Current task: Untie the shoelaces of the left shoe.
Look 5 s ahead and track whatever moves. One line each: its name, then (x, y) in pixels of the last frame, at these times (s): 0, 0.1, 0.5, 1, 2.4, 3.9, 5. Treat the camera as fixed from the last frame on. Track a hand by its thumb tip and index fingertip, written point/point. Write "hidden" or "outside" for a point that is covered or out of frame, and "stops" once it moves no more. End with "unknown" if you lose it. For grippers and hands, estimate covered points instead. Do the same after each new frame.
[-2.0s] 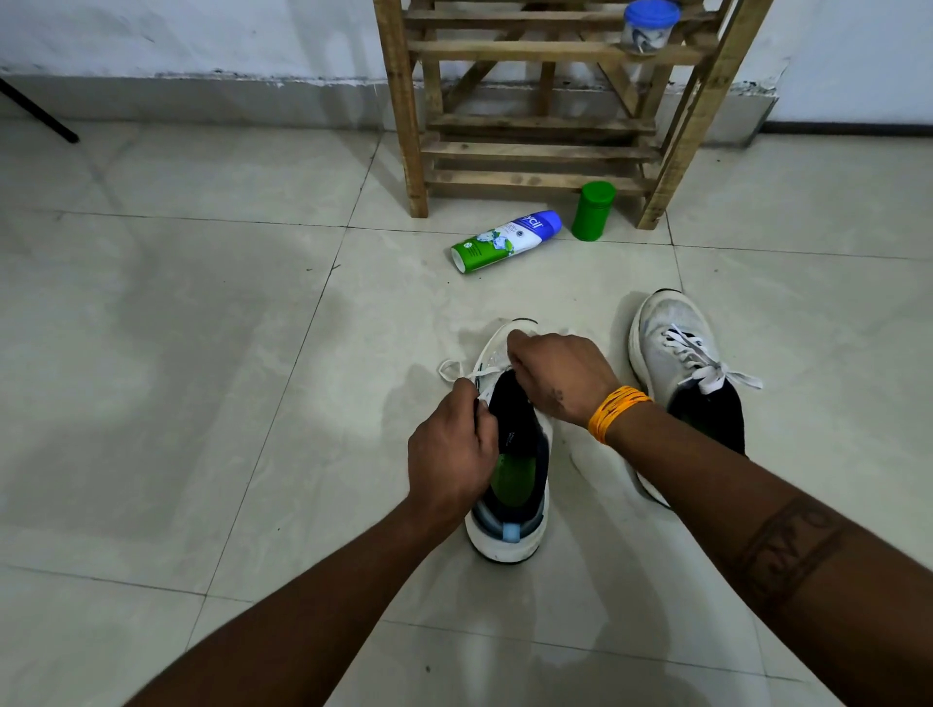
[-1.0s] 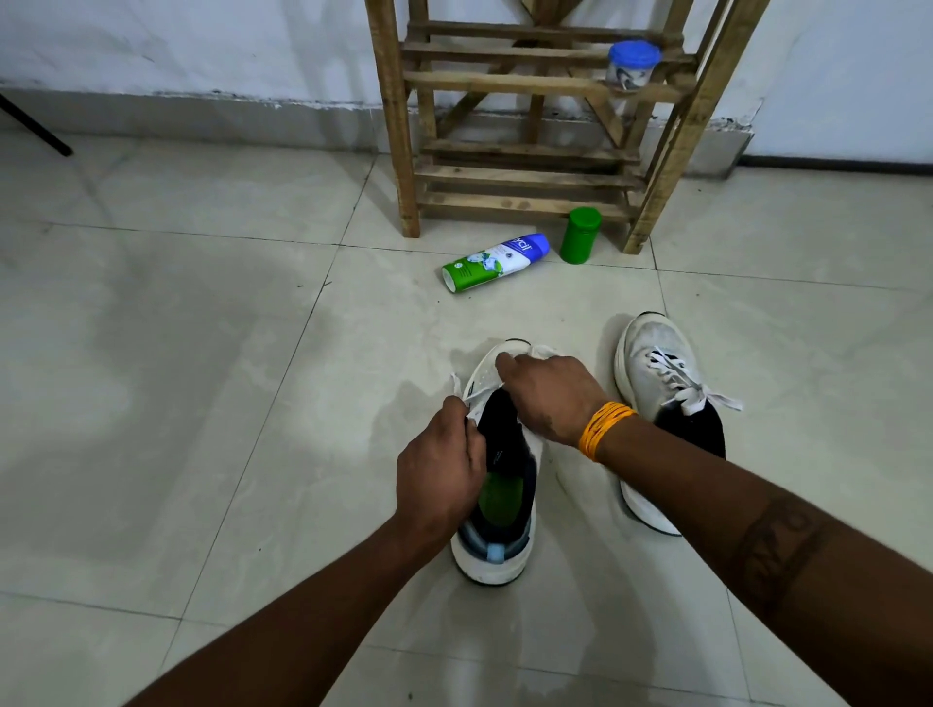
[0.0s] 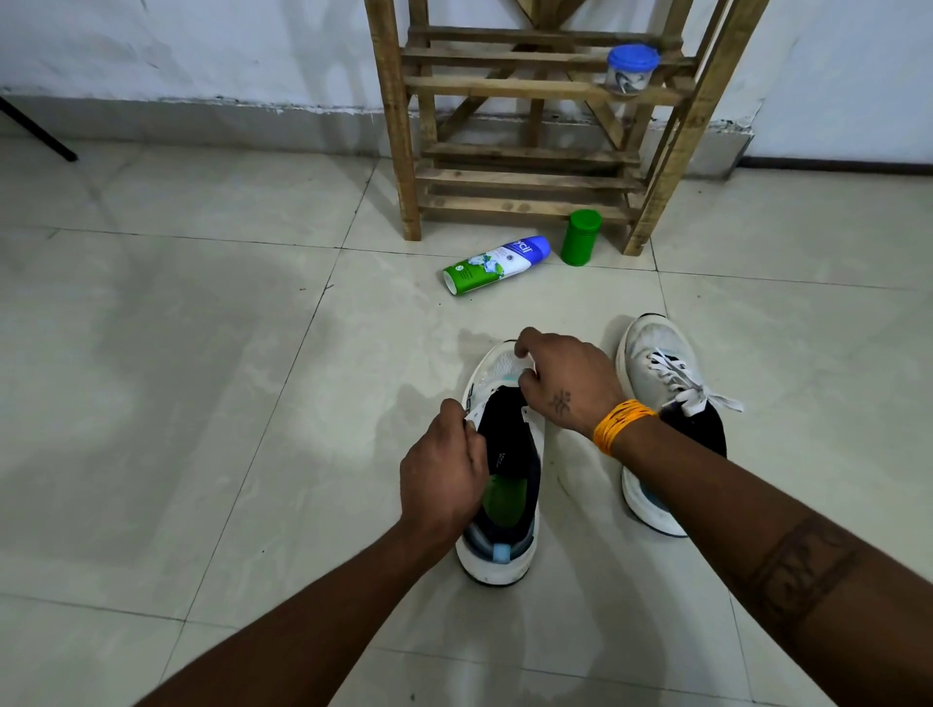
white shoelace: (525, 367) (531, 378) (545, 376) (529, 372) (512, 378) (512, 385) (519, 379)
white sneaker with green insole: (503, 462) (503, 463) (503, 462) (503, 461) (485, 457) stops
left hand: (463, 427)/(457, 437) (462, 426)/(455, 438) (466, 425)/(458, 437) (465, 425)/(456, 436) (444, 422)/(436, 433) stops
right hand: (528, 374)/(523, 355) (530, 383)/(526, 372) (549, 398)/(546, 386) (553, 365)/(521, 355) (515, 384)/(516, 384) (520, 390)/(507, 379) (525, 390)/(529, 384)

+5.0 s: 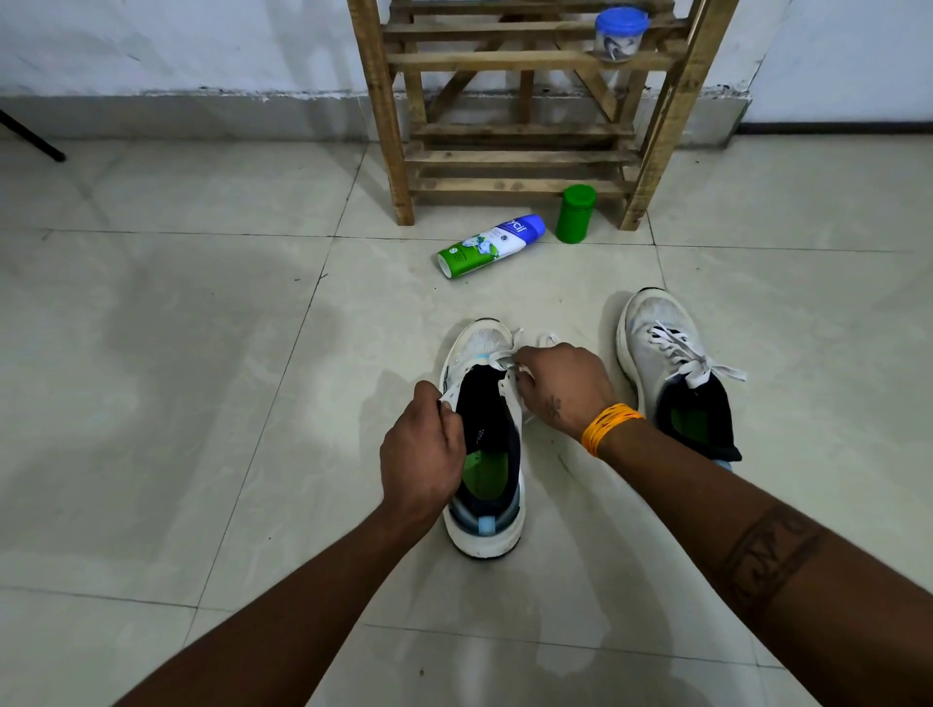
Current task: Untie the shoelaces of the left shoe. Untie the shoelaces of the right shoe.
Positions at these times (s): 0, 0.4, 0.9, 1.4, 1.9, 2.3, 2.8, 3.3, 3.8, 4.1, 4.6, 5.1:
white shoelace: (516, 359) (518, 365) (518, 364) (543, 352) (599, 393) (577, 366) (635, 300) outside outside outside outside outside
white sneaker with green insole: (484, 437) (485, 439) (487, 439) (486, 439) (499, 420) stops
left hand: (439, 403)/(434, 417) (441, 404)/(435, 417) (445, 406)/(439, 417) (461, 401)/(443, 412) (568, 334)/(557, 337) (565, 341)/(563, 344) (648, 249)/(626, 281) (840, 283)/(828, 264) (900, 306)/(884, 302) (857, 339)/(863, 328) (844, 379)/(862, 403) (871, 408)/(852, 388)
right hand: (522, 369)/(526, 363) (537, 366)/(538, 353) (531, 370)/(527, 354) (555, 349)/(564, 344) (611, 363)/(602, 345) (564, 401)/(569, 369) (602, 334)/(603, 323) (853, 229)/(892, 222) (861, 353)/(877, 357) (884, 386)/(884, 387) (876, 434)/(876, 421) (873, 445)/(874, 440)

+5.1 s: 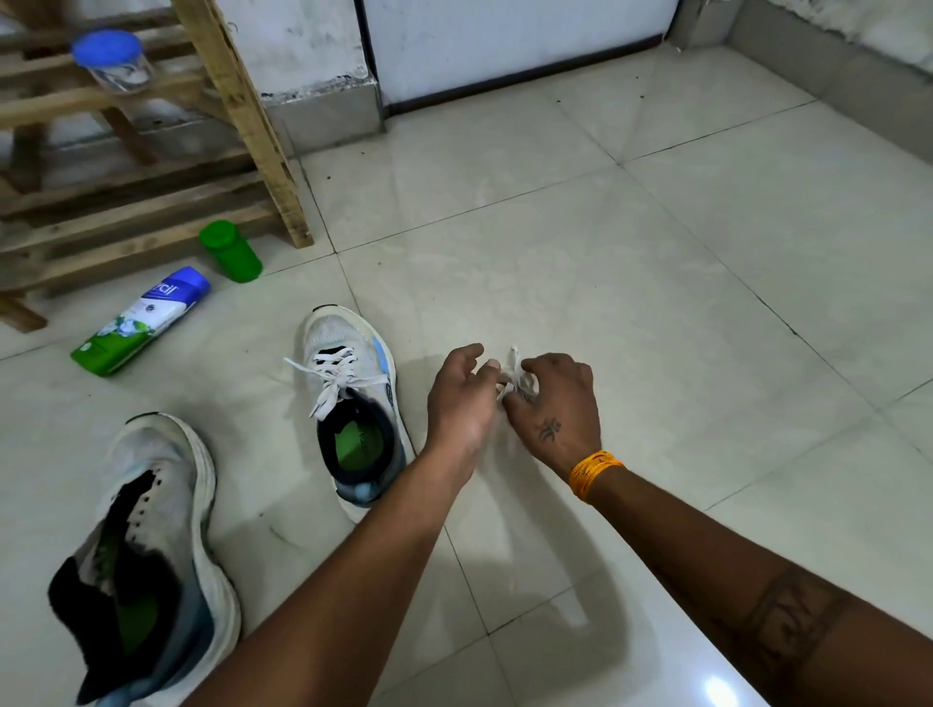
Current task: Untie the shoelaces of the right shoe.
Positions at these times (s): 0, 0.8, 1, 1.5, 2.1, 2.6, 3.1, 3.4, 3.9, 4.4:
white shoelace: (515, 379) (432, 455) stops
white shoelace: (332, 376) (319, 383) (324, 383) (329, 383) (336, 395) (332, 401) (344, 397) (338, 401) (343, 420) (342, 402)
white sneaker with green insole: (354, 413) (354, 413) (354, 413) (354, 413) (354, 413) (354, 413) (354, 413) (354, 413) (361, 444) (366, 445)
left hand: (490, 363)/(483, 345) (322, 407)/(323, 401) (276, 404)/(282, 405) (299, 405)/(304, 394) (325, 415)/(326, 414) (300, 421)/(296, 415) (224, 423)/(211, 415) (269, 420)/(254, 439) (299, 454)/(296, 484) (333, 441)/(311, 433)
right hand: (513, 388)/(523, 378) (321, 385)/(326, 382) (341, 368)/(341, 379) (366, 369)/(361, 358) (359, 402)/(361, 408) (386, 408)/(376, 396) (403, 335)/(429, 348) (363, 406)/(407, 420) (393, 416)/(413, 431) (383, 424)/(399, 427)

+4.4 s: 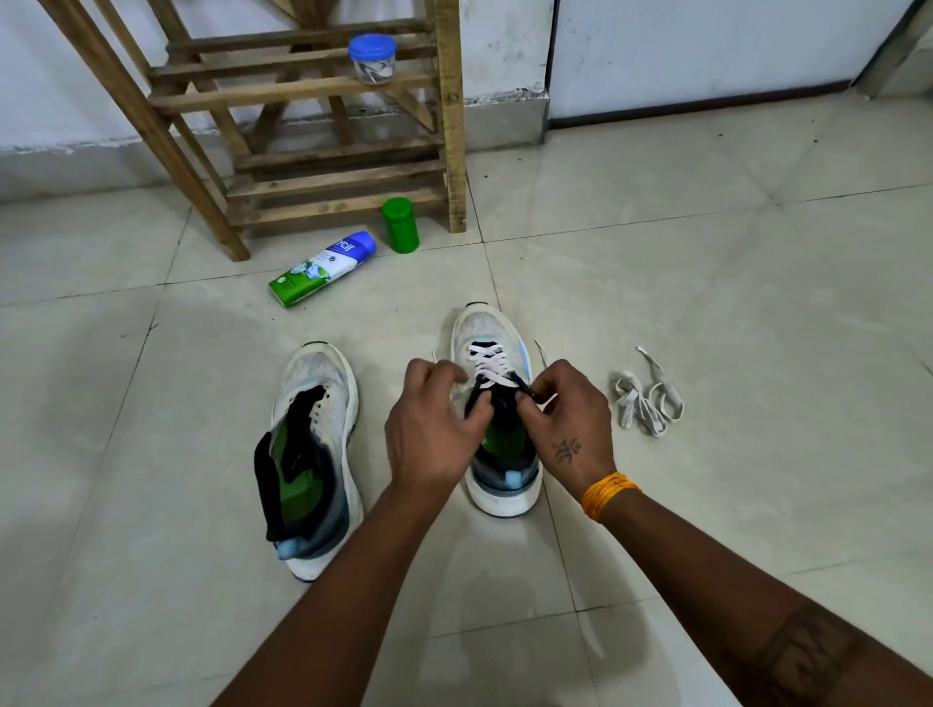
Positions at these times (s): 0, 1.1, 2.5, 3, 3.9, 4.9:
left hand: (483, 396)/(466, 384) (511, 394)/(507, 382) (501, 387)/(498, 375) (499, 387)/(493, 391) (509, 392)/(511, 387) (506, 393)/(509, 387)

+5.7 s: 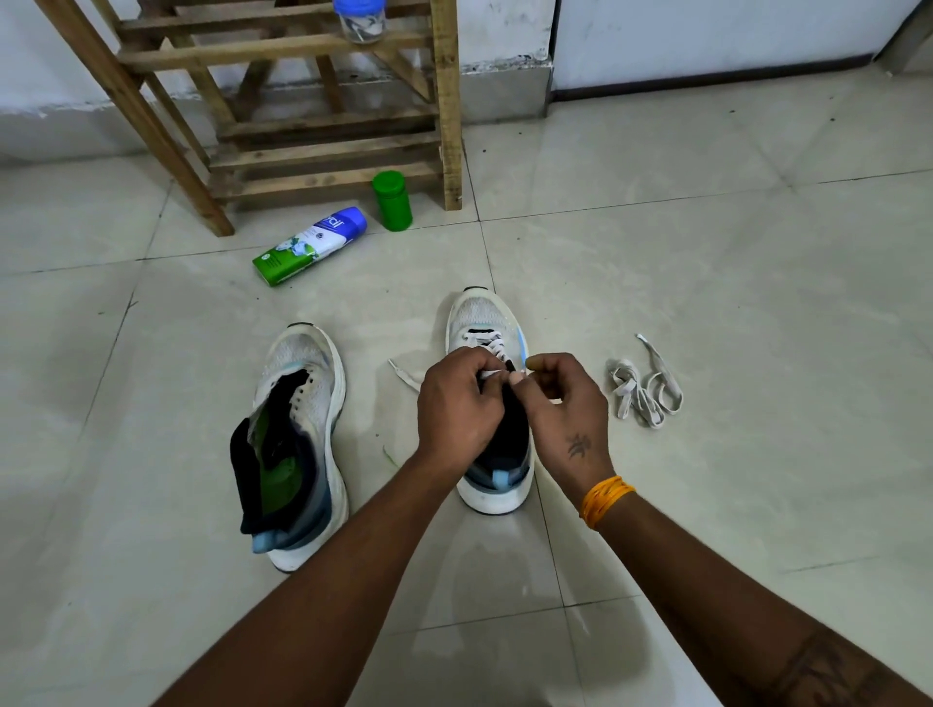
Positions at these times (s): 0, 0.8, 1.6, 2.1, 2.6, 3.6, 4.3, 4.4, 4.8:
white shoelace: (485, 351) (478, 349) (468, 341) (472, 348) (485, 348) stops
left hand: (496, 377)/(502, 377) (465, 383)/(465, 387) (457, 382)/(458, 391) (452, 382)/(452, 392) (456, 380)/(452, 394) (461, 386)/(457, 393) (454, 383)/(455, 370) (451, 383)/(454, 367) (452, 384)/(458, 375)
right hand: (514, 378)/(520, 375) (492, 383)/(490, 374) (487, 378)/(496, 380) (496, 368)/(501, 359) (532, 344)/(538, 333) (484, 368)/(473, 375) (469, 376)/(473, 395) stops

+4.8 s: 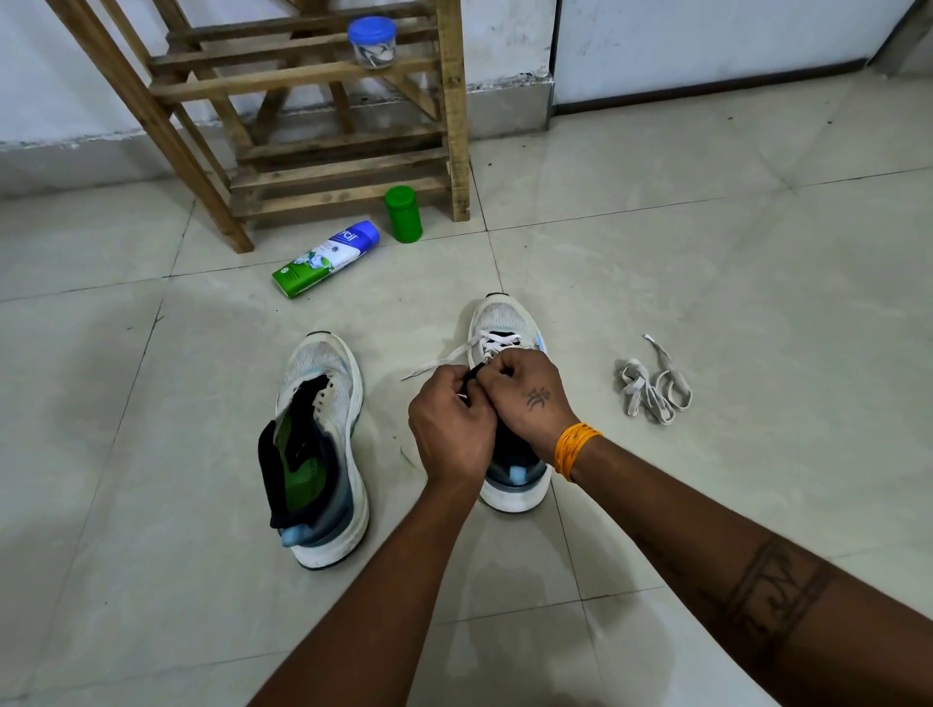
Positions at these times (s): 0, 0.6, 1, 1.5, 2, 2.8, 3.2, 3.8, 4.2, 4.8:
left hand: (467, 384)/(473, 375) (466, 377)/(476, 387) (464, 377)/(473, 376) (465, 374)/(469, 376) (495, 362)/(499, 356) (485, 358)/(488, 359) (493, 368)/(493, 358) (489, 363)/(490, 350) (449, 355)/(448, 362) (504, 377)/(496, 386)
right hand: (484, 378)/(486, 392) (484, 375)/(486, 392) (485, 376)/(491, 392) (546, 332)/(538, 337) (519, 383)/(532, 387) (533, 381)/(542, 390) stops

